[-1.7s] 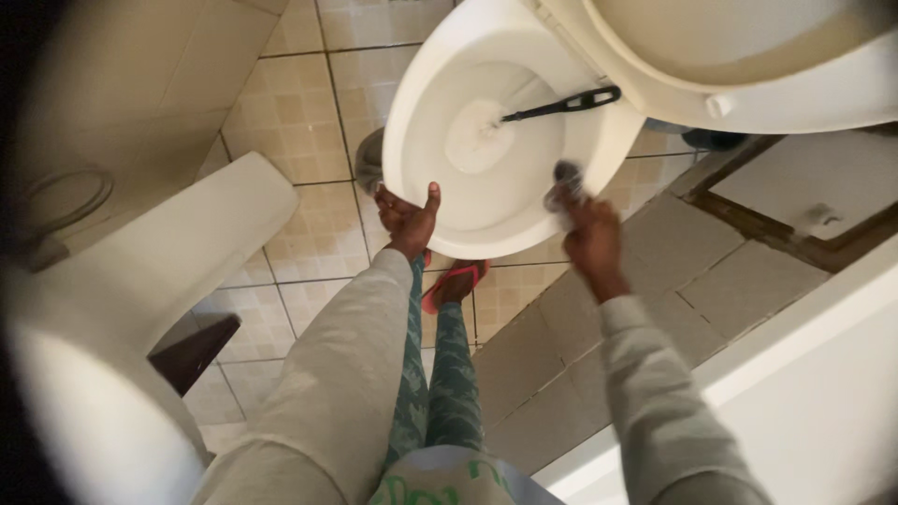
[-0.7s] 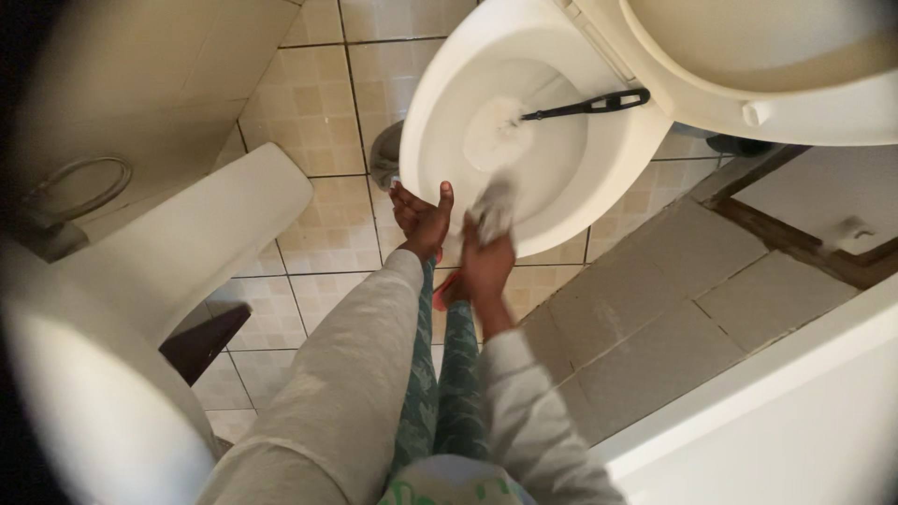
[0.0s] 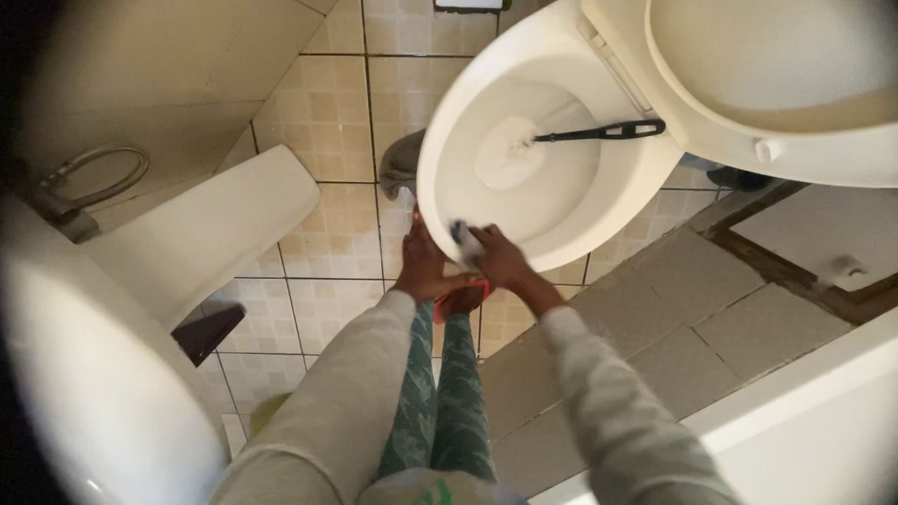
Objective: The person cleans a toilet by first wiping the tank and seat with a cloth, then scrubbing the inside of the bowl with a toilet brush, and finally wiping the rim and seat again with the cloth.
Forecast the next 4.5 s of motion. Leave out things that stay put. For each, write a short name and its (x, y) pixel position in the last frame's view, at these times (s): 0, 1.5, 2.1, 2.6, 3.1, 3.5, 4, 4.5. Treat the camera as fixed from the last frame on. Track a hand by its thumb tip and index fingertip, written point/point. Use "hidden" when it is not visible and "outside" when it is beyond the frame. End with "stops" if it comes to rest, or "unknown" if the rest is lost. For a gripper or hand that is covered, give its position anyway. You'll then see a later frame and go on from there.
grey cloth with navy lettered band: (467, 243) (592, 208) (473, 255) (658, 187) (491, 245) (606, 211) (473, 257) (518, 88)
left hand: (464, 273)/(422, 218) (465, 224)/(401, 187) (465, 221)/(404, 186) (476, 225)/(409, 185) (472, 205)/(404, 187) (471, 203)/(401, 190) (468, 206)/(408, 197) (466, 202)/(411, 197)
right hand: (472, 249)/(470, 224) (606, 232)/(603, 206) (480, 277)/(483, 246) (642, 187)/(683, 182) (476, 269)/(510, 244) (588, 228)/(625, 198) (476, 274)/(487, 244) (496, 94)/(539, 77)

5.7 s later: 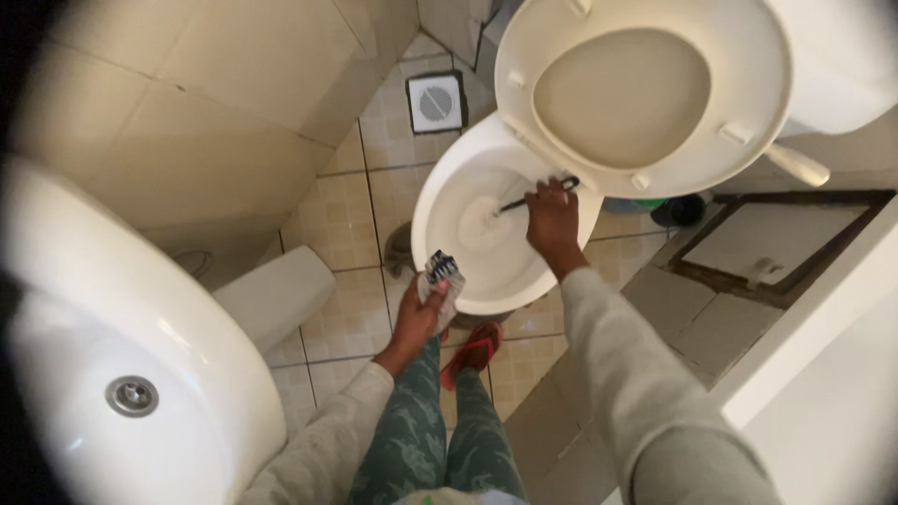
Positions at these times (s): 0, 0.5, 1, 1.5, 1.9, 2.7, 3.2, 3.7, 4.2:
grey cloth with navy lettered band: (442, 281) (433, 274) (420, 266) (420, 260) stops
toilet brush with black handle and white bristles: (522, 202) (528, 225) (503, 228) (539, 275) (507, 235) (496, 227) (509, 287) (492, 238) (536, 216)
left hand: (444, 283)/(439, 273) (436, 277)/(422, 263) (428, 278)/(419, 258) (426, 270)/(426, 270) (425, 267)/(425, 267) (424, 265)/(423, 264) (424, 260)/(424, 259) (430, 267)/(425, 261) (422, 262)/(422, 259)
right hand: (531, 219)/(529, 200) (550, 243)/(553, 238) (502, 265)/(496, 257) (557, 305)/(543, 290) (513, 266)/(510, 259) (494, 254)/(486, 254) (537, 304)/(532, 303) (510, 261)/(509, 259) (561, 246)/(559, 244)

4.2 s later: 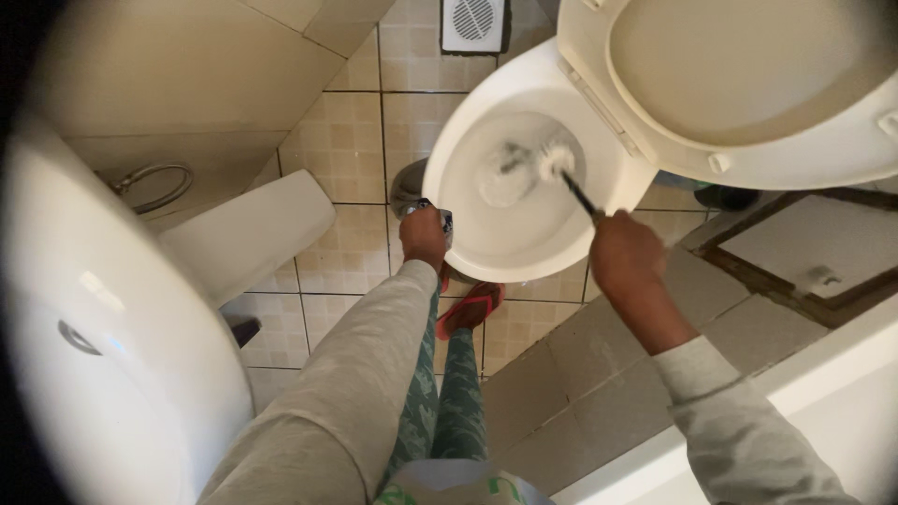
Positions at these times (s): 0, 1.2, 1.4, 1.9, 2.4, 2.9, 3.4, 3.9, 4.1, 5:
toilet brush with black handle and white bristles: (578, 194) (527, 207) (496, 216) (546, 231) (516, 226) (547, 224) (530, 210) (542, 262) (570, 184) (497, 248)
right hand: (605, 235)/(601, 230) (554, 249)/(549, 239) (532, 255)/(529, 242) (579, 260)/(572, 259) (543, 253)/(540, 247) (545, 241)/(540, 232) (545, 238)/(544, 229) (597, 293)/(584, 280) (613, 231)/(600, 214) (539, 271)/(527, 260)

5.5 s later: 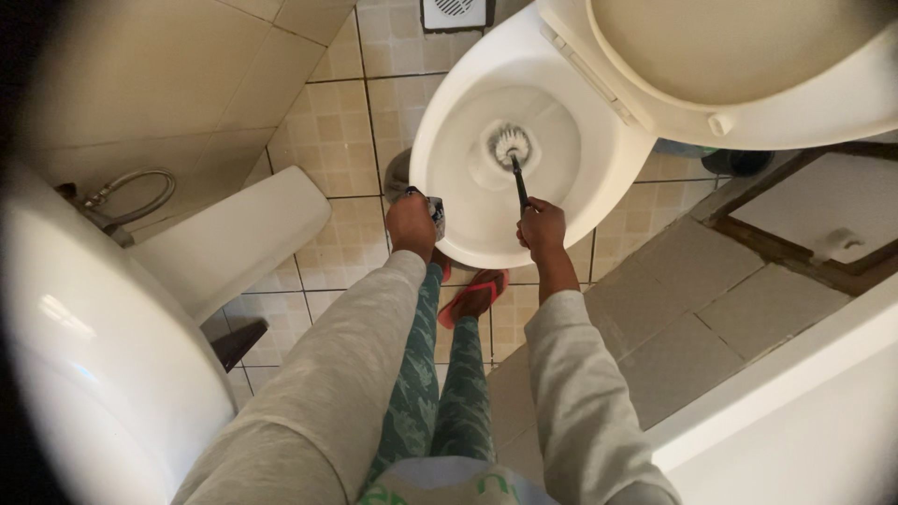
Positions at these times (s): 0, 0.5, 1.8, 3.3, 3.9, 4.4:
grey cloth with navy lettered band: (431, 210) (430, 211) (432, 218) (295, 446) (191, 477) (599, 33)
toilet brush with black handle and white bristles: (521, 184) (538, 215) (486, 203) (531, 260) (516, 277) (534, 251)
left hand: (419, 207)/(421, 208) (421, 208)/(422, 209) (424, 212)/(425, 213) (272, 442)/(324, 404) unknown
right hand: (527, 205)/(525, 195) (556, 260)/(540, 249) (502, 250)/(502, 233) (526, 303)/(528, 292) (507, 318)/(516, 314) (515, 297)/(523, 291)

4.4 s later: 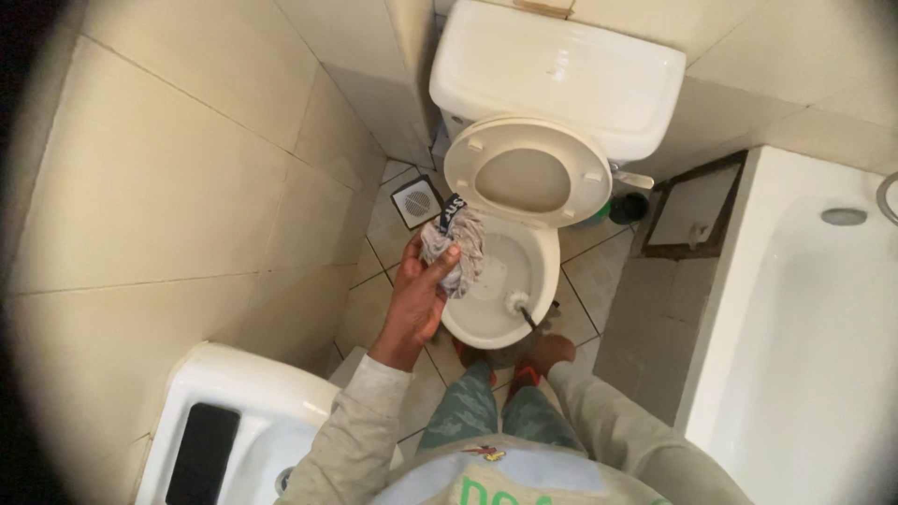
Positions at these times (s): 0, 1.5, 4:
toilet brush with black handle and white bristles: (528, 317) (500, 285) (493, 268)
right hand: (530, 350)/(535, 345) (528, 313)/(519, 300) (499, 288)/(501, 283)

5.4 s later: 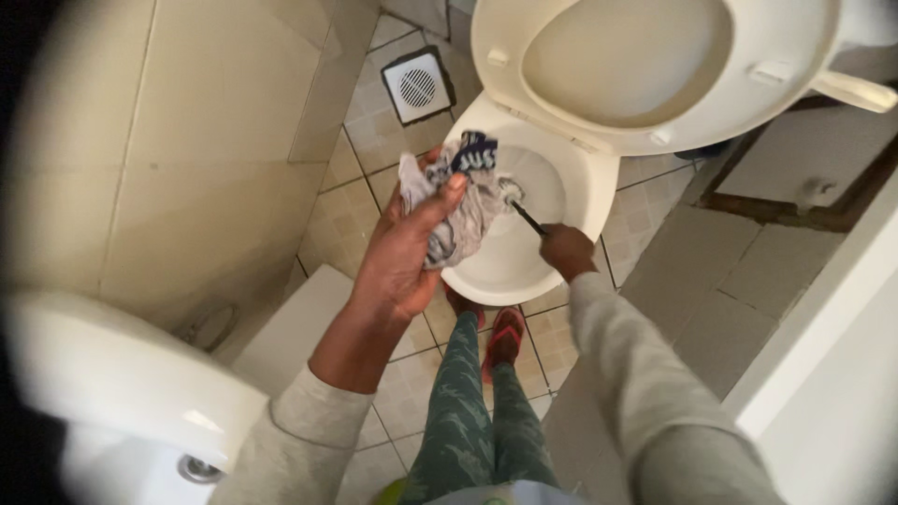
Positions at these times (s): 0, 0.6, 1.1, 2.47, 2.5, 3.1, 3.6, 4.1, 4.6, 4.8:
grey cloth with navy lettered band: (455, 196) (444, 222) (415, 212) (479, 218) (474, 220) (422, 230) (427, 235) (444, 242) (443, 245) (456, 243)
toilet brush with black handle and white bristles: (529, 219) (517, 273) (526, 232) (499, 262) (500, 258) (514, 256) (506, 269) (497, 282) (488, 297) hidden
left hand: (456, 184)/(453, 152) (440, 211)/(453, 176) (405, 200)/(417, 160) (464, 243)/(477, 195) (462, 244)/(477, 196) (421, 240)/(434, 212) (414, 227)/(447, 213) (433, 243)/(487, 215) (438, 247)/(487, 237) (448, 246)/(495, 235)
right hand: (547, 236)/(543, 229) (530, 297)/(522, 282) (527, 254)/(517, 251) (487, 261)/(484, 263) (487, 253)/(482, 260) (521, 233)/(515, 232) (476, 261)/(483, 258) (570, 213)/(567, 208) (481, 285)/(485, 290) (469, 269)/(481, 267)

